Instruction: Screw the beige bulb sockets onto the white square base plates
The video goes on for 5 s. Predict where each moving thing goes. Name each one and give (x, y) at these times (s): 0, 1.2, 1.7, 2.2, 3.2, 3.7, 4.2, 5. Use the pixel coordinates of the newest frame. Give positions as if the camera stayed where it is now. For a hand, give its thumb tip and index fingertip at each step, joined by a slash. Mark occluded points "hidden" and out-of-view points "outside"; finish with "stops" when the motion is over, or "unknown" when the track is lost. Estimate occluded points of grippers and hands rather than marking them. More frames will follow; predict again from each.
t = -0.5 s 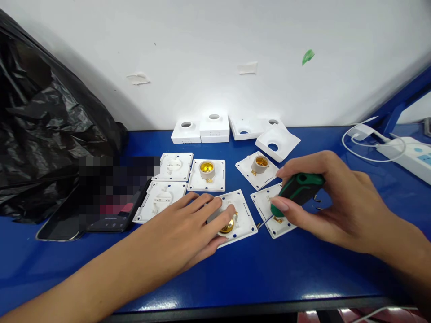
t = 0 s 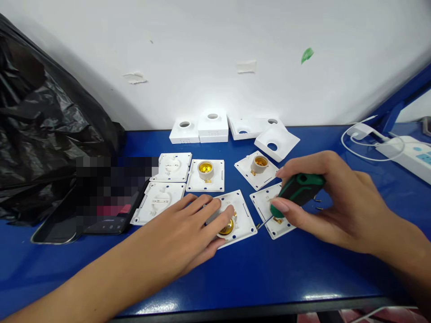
green and black screwdriver: (291, 196) (285, 203) (287, 207) (288, 208) (289, 214) (289, 221) (288, 225) (285, 222)
left hand: (228, 237)/(234, 213) (228, 239)/(236, 222) (228, 237)/(237, 221) (228, 231)/(234, 210) (227, 232)/(235, 214) (229, 233)/(236, 216) (227, 234)/(235, 219) (226, 232)/(234, 223)
right hand: (274, 202)/(277, 190) (275, 200)/(275, 181) (275, 203)/(276, 189) (273, 207)/(275, 191) (276, 208)/(277, 199) (282, 212)/(276, 208) (282, 218)/(271, 221) (274, 223)/(267, 216)

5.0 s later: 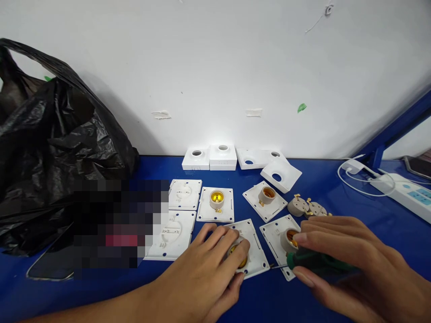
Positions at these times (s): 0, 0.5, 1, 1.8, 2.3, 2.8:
green and black screwdriver: (310, 262) (309, 262) (309, 260) (309, 254) (309, 251) (308, 247)
right hand: (298, 262)/(291, 255) (303, 266)/(295, 259) (299, 264)/(290, 251) (301, 272)/(286, 240) (301, 268)/(287, 238) (302, 260)/(290, 233)

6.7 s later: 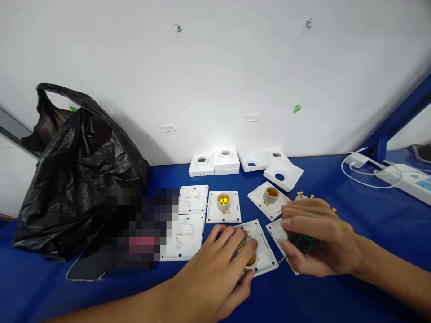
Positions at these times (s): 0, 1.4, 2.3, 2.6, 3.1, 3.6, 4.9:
green and black screwdriver: (302, 241) (311, 244) (290, 224) (286, 238) stops
right hand: (281, 233)/(280, 231) (297, 235)/(297, 234) (274, 220)/(270, 206) (269, 228)/(259, 219) stops

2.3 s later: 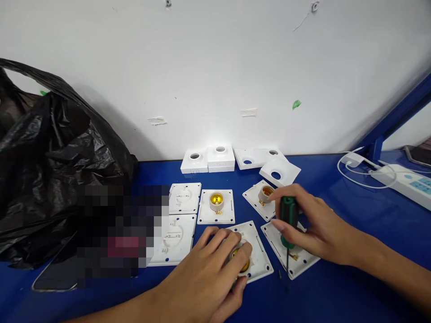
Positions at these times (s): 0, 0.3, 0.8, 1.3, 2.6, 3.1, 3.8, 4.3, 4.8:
green and black screwdriver: (288, 228) (284, 243) stops
right hand: (272, 223)/(267, 208) (265, 231)/(255, 221) (266, 231)/(254, 220) (264, 232)/(254, 221) stops

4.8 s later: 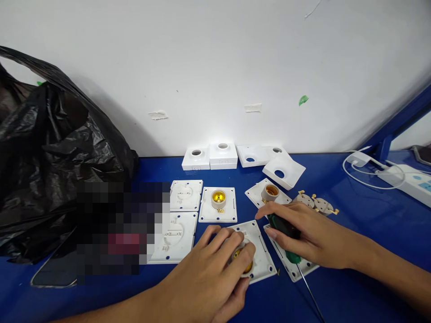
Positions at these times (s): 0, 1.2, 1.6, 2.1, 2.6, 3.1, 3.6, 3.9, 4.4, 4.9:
right hand: (268, 231)/(254, 220) (267, 230)/(258, 230) (269, 231)/(263, 234) (267, 231)/(261, 234) (268, 230)/(262, 234) (267, 231)/(262, 235) (267, 231)/(261, 234) (268, 232)/(259, 232) stops

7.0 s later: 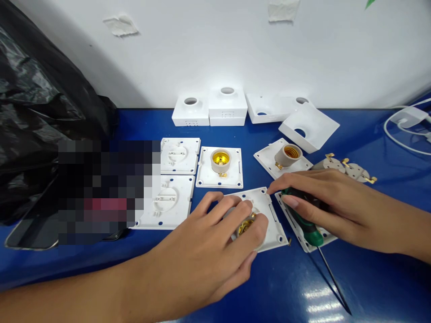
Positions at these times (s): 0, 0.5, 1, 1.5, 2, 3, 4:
left hand: (251, 244)/(266, 223) (253, 244)/(265, 224) (257, 247)/(265, 225) (255, 246)/(263, 226) (254, 244)/(265, 225) (250, 246)/(273, 227) (252, 243)/(276, 225)
right hand: (283, 204)/(271, 205) (284, 203)/(273, 203) (285, 202)/(275, 206) (283, 200)/(269, 203) (286, 201)/(266, 198) (283, 221)/(295, 209) unknown

